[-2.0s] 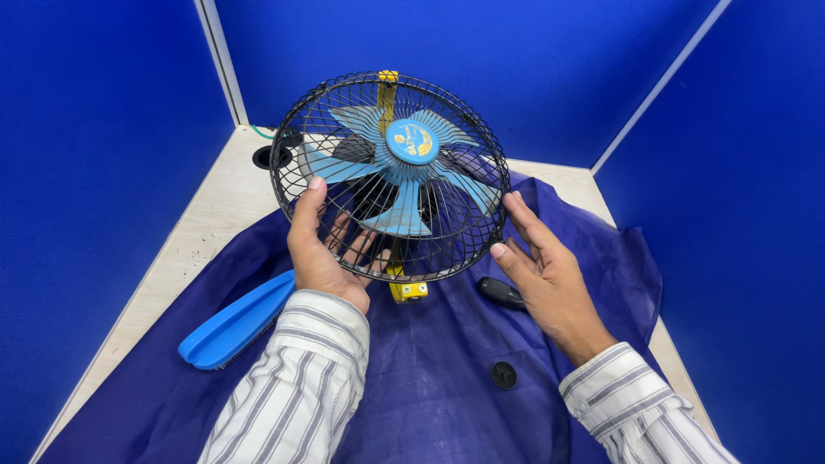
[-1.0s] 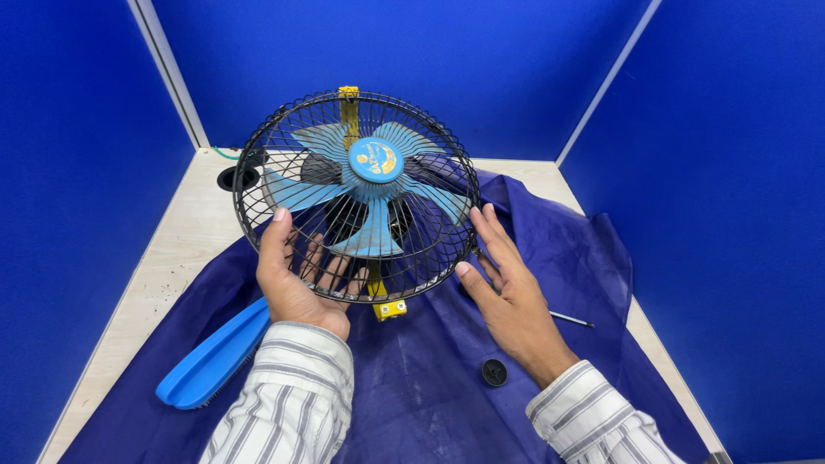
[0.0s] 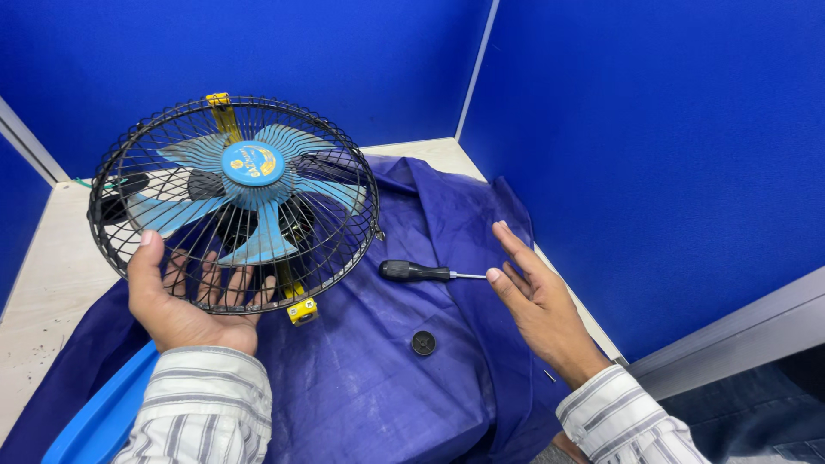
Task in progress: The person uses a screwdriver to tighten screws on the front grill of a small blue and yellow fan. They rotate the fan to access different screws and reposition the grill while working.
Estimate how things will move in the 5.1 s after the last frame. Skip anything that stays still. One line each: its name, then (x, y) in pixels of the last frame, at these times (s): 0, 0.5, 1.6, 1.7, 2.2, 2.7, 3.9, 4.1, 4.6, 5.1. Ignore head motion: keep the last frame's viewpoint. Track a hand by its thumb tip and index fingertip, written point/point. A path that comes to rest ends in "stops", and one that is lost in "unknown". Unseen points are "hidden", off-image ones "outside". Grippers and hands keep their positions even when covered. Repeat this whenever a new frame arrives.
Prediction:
small silver screw: (549, 375) (549, 375) (555, 378) (550, 374) (506, 294) (443, 181) (245, 116) (249, 120) (251, 109) (251, 123)
left hand: (149, 240)/(183, 247) (146, 236)/(182, 242) (145, 233)/(187, 227) (138, 236)/(179, 240) (140, 239)/(184, 243) (143, 240)/(177, 252) (140, 240)/(201, 248) stops
right hand: (491, 274)/(494, 227) (541, 278)/(547, 236) (541, 385)/(551, 369) (544, 383)/(551, 374) (549, 372)/(557, 375) (454, 173)/(451, 188) (254, 128)/(248, 115) (256, 133)/(253, 119) (260, 120)/(254, 106) (261, 133)/(255, 122)

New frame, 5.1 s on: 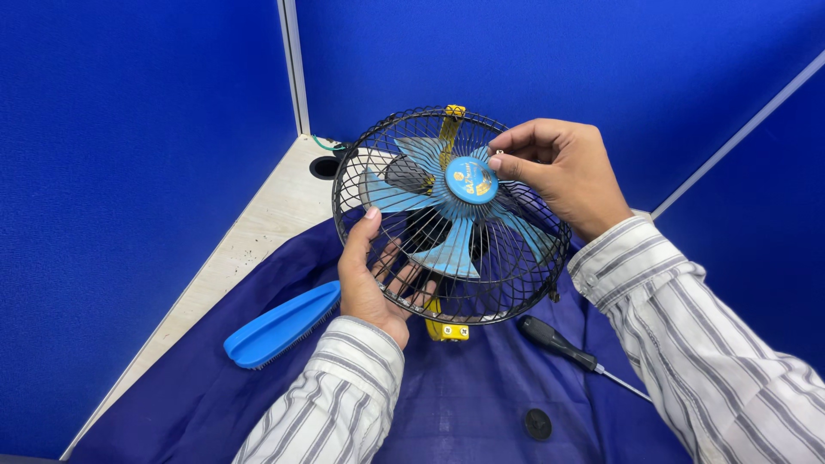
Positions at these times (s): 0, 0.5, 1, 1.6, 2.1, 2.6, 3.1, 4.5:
small silver screw: (498, 153) (498, 157) (479, 78) (457, 102) stops
right hand: (495, 161)/(493, 150) (494, 167)/(497, 154) (487, 80)/(483, 71) (463, 99)/(460, 90) (460, 104)/(453, 94) stops

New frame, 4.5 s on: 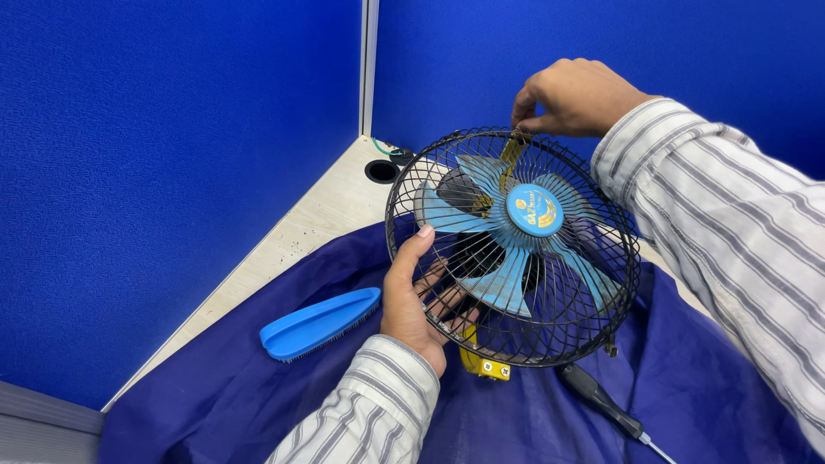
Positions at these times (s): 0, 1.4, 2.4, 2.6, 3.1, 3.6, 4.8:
black-handled screwdriver: (621, 418) (608, 402) outside outside (736, 13) (640, 1) (604, 21)
small silver screw: (518, 131) (524, 140) (534, 153) (533, 146) (528, 135) (529, 130) (529, 125)
left hand: (425, 232)/(451, 253) (424, 239)/(446, 261) (428, 244)/(438, 254) (426, 243)/(429, 253) (424, 236)/(429, 253) (423, 234)/(445, 262) (422, 229)/(449, 260)
right hand: (525, 132)/(519, 125) (590, 409)/(587, 353) outside outside outside outside outside

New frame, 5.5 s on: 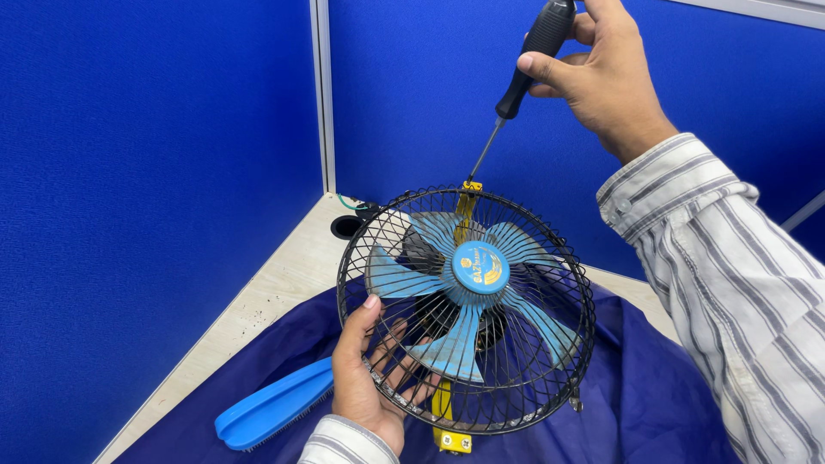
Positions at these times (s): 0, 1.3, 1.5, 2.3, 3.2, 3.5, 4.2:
black-handled screwdriver: (516, 90) (499, 95) (506, 95) (504, 97) (505, 96) (510, 99) (498, 105)
right hand: (527, 62)/outside (498, 40)/(509, 37) (501, 30)/(516, 30) (506, 36)/(523, 21) (497, 31)/(507, 29) (549, 32)/(522, 29) (484, 43)/(533, 35)

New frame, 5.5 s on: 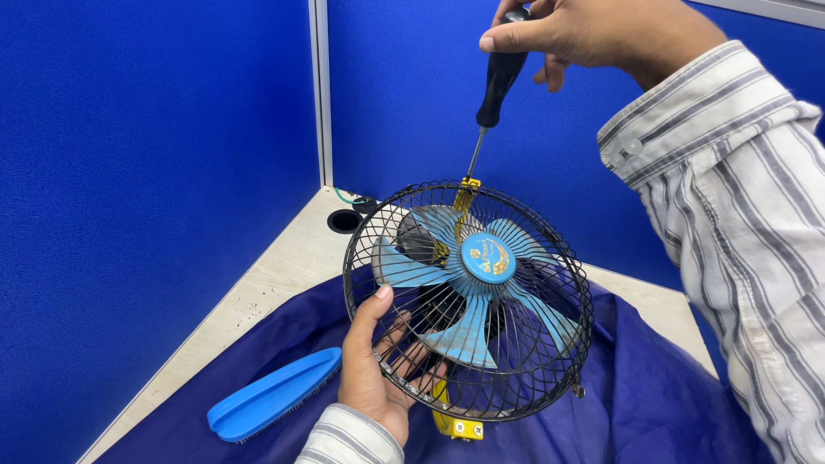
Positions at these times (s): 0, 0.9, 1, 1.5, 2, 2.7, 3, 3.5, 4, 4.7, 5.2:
black-handled screwdriver: (492, 101) (510, 104) (509, 106) (513, 106) (510, 111) (495, 97) (497, 100) (496, 98) (503, 101) (509, 103) (506, 108)
right hand: (491, 44)/(505, 40) (537, 72)/(521, 52) (536, 71)/(520, 51) (516, 53)/(553, 58) (541, 74)/(544, 45) (481, 32)/(523, 30) (504, 24)/(511, 43) (497, 25)/(530, 45) (509, 19)/(546, 48) (521, 52)/(522, 46) (518, 67)/(510, 59)

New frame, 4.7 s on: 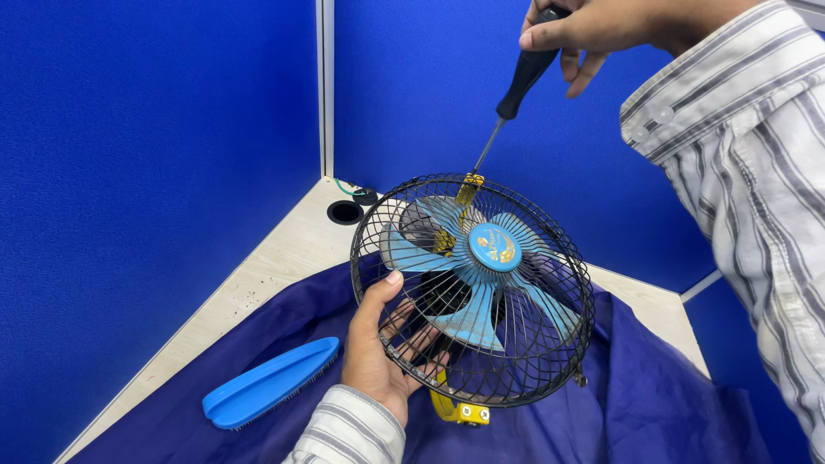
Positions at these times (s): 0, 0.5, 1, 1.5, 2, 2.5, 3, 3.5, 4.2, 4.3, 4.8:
right hand: (528, 45)/(529, 38) (526, 59)/(517, 51) (512, 29)/(526, 50) (521, 17)/(546, 56) (532, 32)/(538, 50) (525, 27)/(573, 62) (526, 41)/(512, 53) (534, 36)/(535, 35) (519, 46)/(554, 59) (511, 67)/(534, 56) (541, 113)/(537, 89)

